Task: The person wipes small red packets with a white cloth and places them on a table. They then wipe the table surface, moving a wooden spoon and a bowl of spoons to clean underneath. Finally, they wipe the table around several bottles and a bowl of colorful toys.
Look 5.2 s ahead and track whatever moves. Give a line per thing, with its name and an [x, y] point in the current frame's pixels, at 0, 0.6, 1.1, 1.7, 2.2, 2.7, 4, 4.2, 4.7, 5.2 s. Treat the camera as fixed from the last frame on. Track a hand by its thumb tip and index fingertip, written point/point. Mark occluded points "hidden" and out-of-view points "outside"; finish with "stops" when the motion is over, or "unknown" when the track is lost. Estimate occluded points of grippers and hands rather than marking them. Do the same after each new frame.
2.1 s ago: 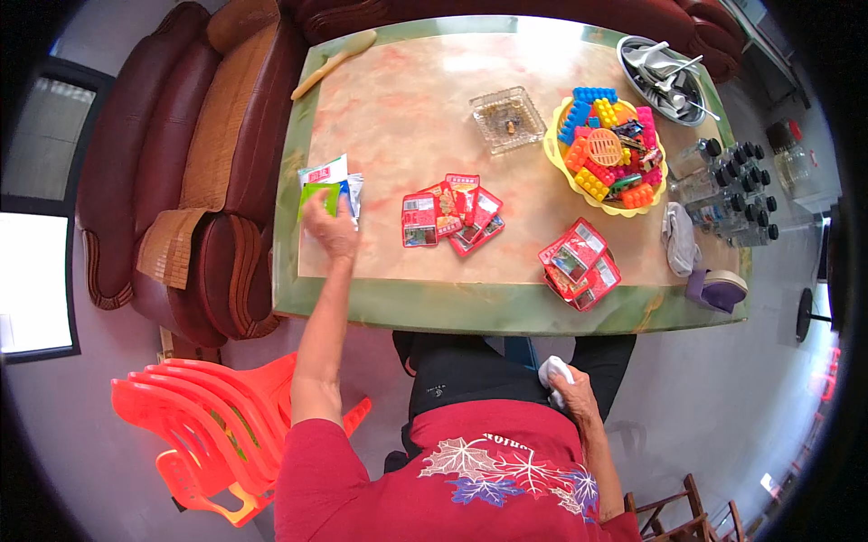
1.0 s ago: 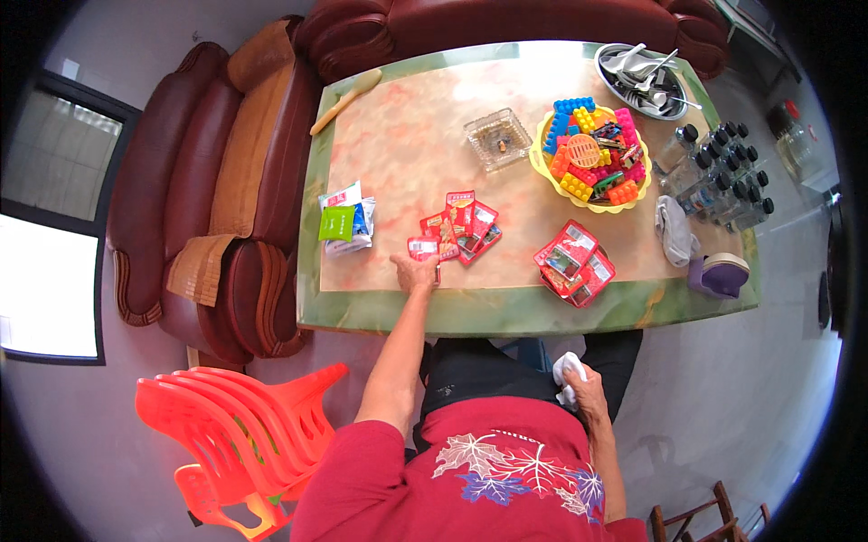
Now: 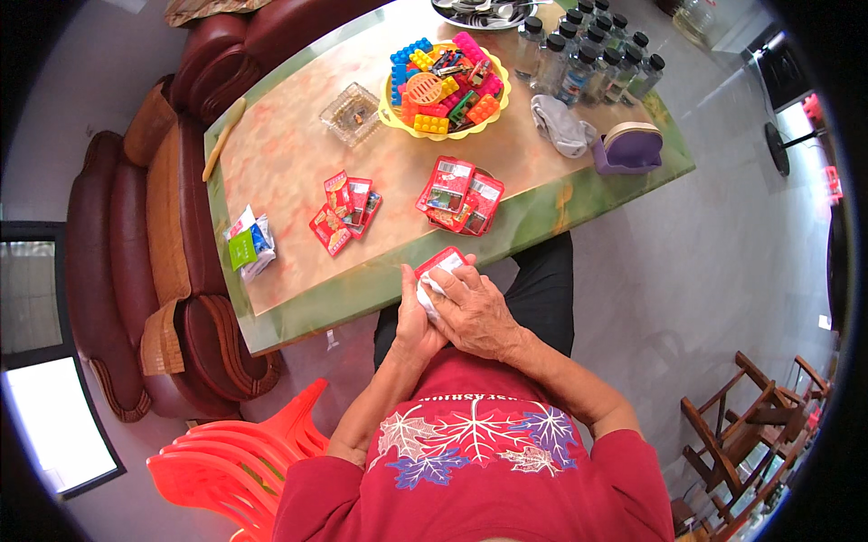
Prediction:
white cloth: [430, 294] [433, 304] [445, 292] [444, 318] [424, 283] [436, 260] [419, 286] [443, 306] [487, 297] [512, 299]
small red packet: [442, 272] [435, 271] [427, 271] [424, 279] [427, 258] [432, 276] [426, 263] [418, 271] [450, 267] [465, 209]
left hand: [407, 263]/[459, 252] [408, 264]/[438, 244] [406, 266]/[435, 250] [398, 264]/[414, 257] [410, 263]/[438, 244] [417, 262]/[441, 242] [388, 258]/[423, 233] [392, 263]/[412, 241] [433, 264]/[437, 261] [452, 199]/[436, 193]
right hand: [437, 316]/[429, 287] [444, 323]/[431, 295] [458, 313]/[450, 284] [455, 335]/[444, 319] [427, 310]/[420, 268] [437, 285]/[439, 251] [429, 308]/[420, 278] [438, 327]/[435, 292] [478, 280]/[469, 279] [508, 287]/[503, 292]

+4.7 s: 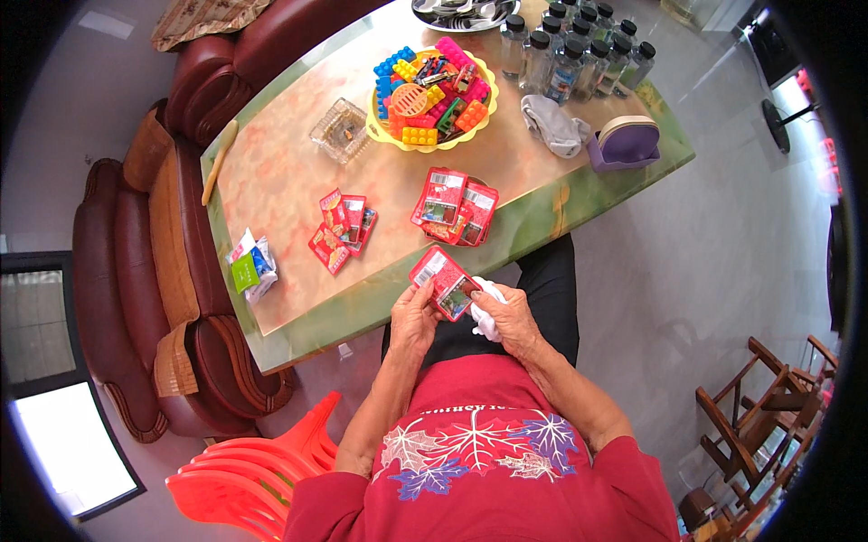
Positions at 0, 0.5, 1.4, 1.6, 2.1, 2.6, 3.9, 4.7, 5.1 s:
white cloth: [486, 309] [513, 307] [511, 306] [517, 304] [512, 307] [446, 264] [457, 271] [425, 306] [511, 272]
small red packet: [445, 282] [457, 221] [460, 201] stops
small red packet: [328, 248] [328, 248] [328, 248] [335, 249] [348, 279] [438, 292] [439, 293] [432, 281] [441, 288]
left hand: [429, 279]/[434, 275] [444, 211]/[429, 205] [360, 236]/[329, 244] [347, 251]/[318, 262] [356, 280]/[339, 271] [443, 303]/[453, 277] [415, 279]/[436, 254] [402, 277]/[440, 256] [426, 281]/[435, 266]
right hand: [474, 293]/[466, 291] [508, 296]/[504, 300] [505, 298]/[502, 294] [512, 295]/[509, 294] [507, 296]/[503, 296] [450, 288]/[441, 258] [464, 298]/[461, 259] [440, 324]/[426, 303] [498, 279]/[495, 266]

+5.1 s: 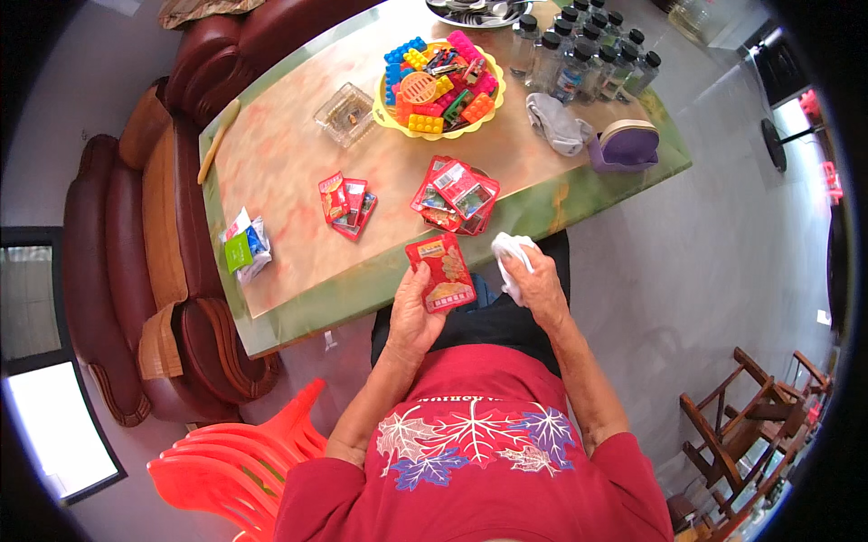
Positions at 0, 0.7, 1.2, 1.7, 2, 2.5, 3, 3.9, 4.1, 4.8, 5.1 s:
white cloth: [511, 260] [437, 274] [435, 258] [429, 301] [429, 261] [468, 288] [513, 266] [550, 282] [552, 280] [505, 253] [431, 228]
small red packet: [441, 272] [440, 284] [430, 283] [453, 272] [435, 288] [440, 277] [449, 220] [446, 195] stops
small red packet: [332, 196] [332, 196] [332, 196] [332, 196] [332, 196] [332, 196] [332, 196] [332, 196] [338, 195] [380, 247] [422, 253]
left hand: [427, 264]/[436, 250] [411, 261]/[451, 247] [410, 265]/[441, 248] [408, 264]/[437, 241] [408, 268]/[440, 248] [414, 262]/[442, 254] [426, 223]/[424, 227] [363, 205]/[333, 215] [353, 203]/[323, 210] [381, 252]/[381, 236] [404, 250]/[432, 234]
right hand: [498, 267]/[496, 254] [447, 290]/[445, 258] [439, 282]/[440, 250] [440, 314]/[433, 281] [441, 283]/[434, 252] [469, 300]/[463, 278] [508, 263]/[508, 258] [543, 278]/[548, 267] [546, 277]/[552, 266] [503, 251]/[504, 233] [434, 253]/[432, 222]

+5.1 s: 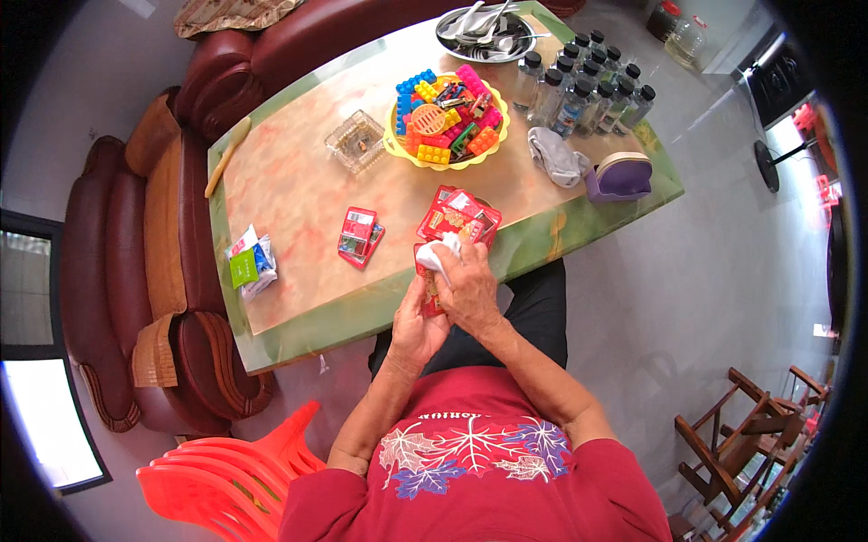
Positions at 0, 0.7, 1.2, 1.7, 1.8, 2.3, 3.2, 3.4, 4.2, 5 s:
white cloth: [437, 255] [434, 297] [453, 265] [443, 249] [479, 252] [467, 280] [455, 266] [459, 271] [419, 312] [464, 330]
small red packet: [429, 278] [425, 273] [428, 281] [438, 291] [446, 282] [435, 282] [428, 300] [421, 298] [413, 288] [425, 308]
left hand: [410, 276]/[437, 261] [406, 285]/[443, 269] [417, 284]/[432, 267] [423, 290]/[437, 269] [427, 287]/[434, 265] [430, 280]/[430, 259] [438, 287]/[461, 267] [424, 281]/[445, 259] [393, 282]/[420, 258] [417, 293]/[420, 285]
right hand: [439, 279]/[438, 250] [439, 317]/[434, 287] [450, 288]/[451, 259] [448, 271]/[447, 244] [470, 256]/[469, 239] [455, 286]/[453, 259] [455, 273]/[457, 241] [459, 278]/[461, 245] [434, 333]/[420, 309] [455, 331]/[452, 323]

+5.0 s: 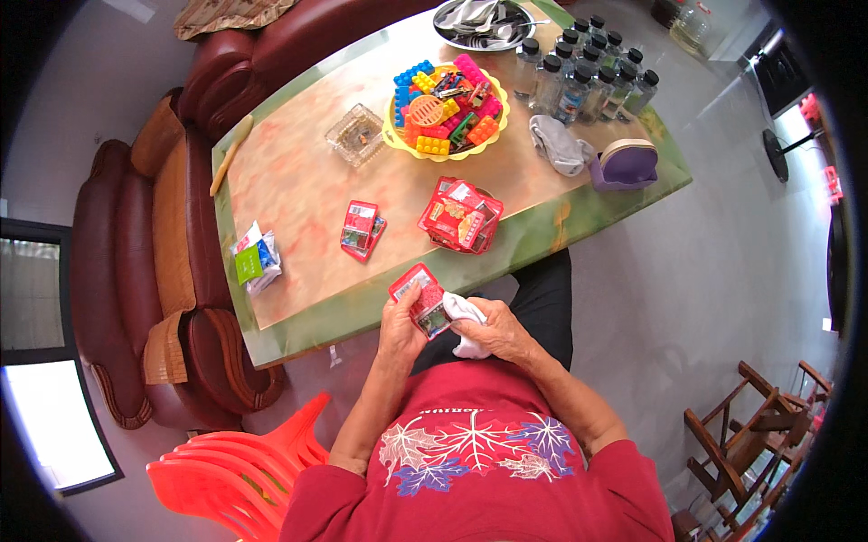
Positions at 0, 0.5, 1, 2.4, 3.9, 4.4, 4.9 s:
white cloth: [465, 322] [510, 311] [528, 311] [505, 317] [458, 254] [479, 299] [454, 272]
small red packet: [423, 301] [435, 267] [457, 214] stops
small red packet: [358, 225] [358, 225] [358, 225] [379, 280] [444, 290] [425, 272] [443, 262]
left hand: [418, 285]/[420, 277] [413, 263]/[419, 260] [435, 211]/[434, 210] [380, 285]/[381, 271] [430, 281]/[460, 264] [406, 272]/[424, 262] [425, 278]/[435, 254]
right hand: [456, 323]/[453, 315] [508, 301]/[505, 300] [531, 298]/[526, 298] [505, 304]/[500, 285] [455, 282]/[459, 251] [483, 308]/[473, 286] [446, 292]/[451, 265]

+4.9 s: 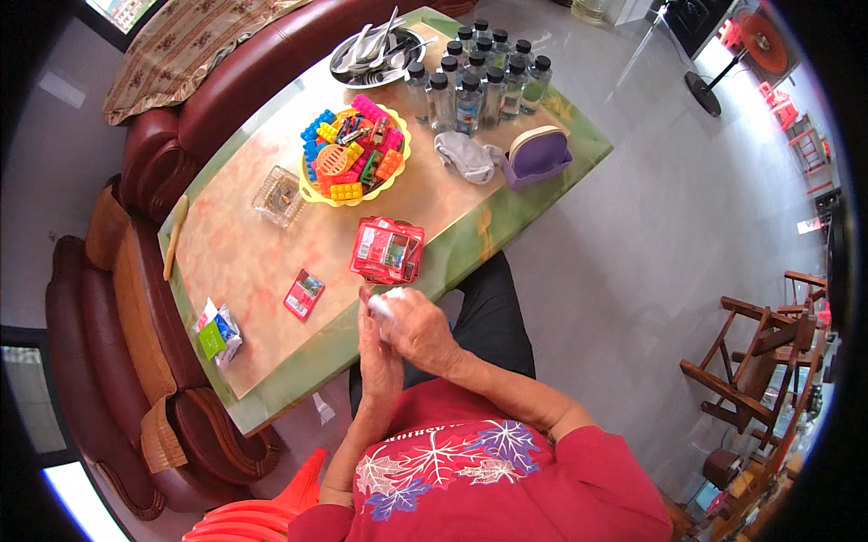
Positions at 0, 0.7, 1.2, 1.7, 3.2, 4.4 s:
white cloth: [384, 306] [369, 306] [387, 290] [380, 351] [479, 319] [416, 313]
small red packet: [370, 301] [362, 336] [371, 326] [358, 321] [376, 244] [373, 249]
small red packet: [304, 294] [304, 294] [304, 294] [304, 294] [304, 294] [379, 338]
left hand: [360, 318]/[367, 294] [338, 322]/[373, 295] [355, 318]/[379, 294] [342, 322]/[372, 298] [366, 250]/[354, 249] [372, 327]/[375, 313]
right hand: [381, 327]/[380, 301] [378, 332]/[368, 303] [388, 313]/[385, 286] [388, 361]/[367, 339] [477, 315]/[473, 308] [419, 318]/[413, 296]

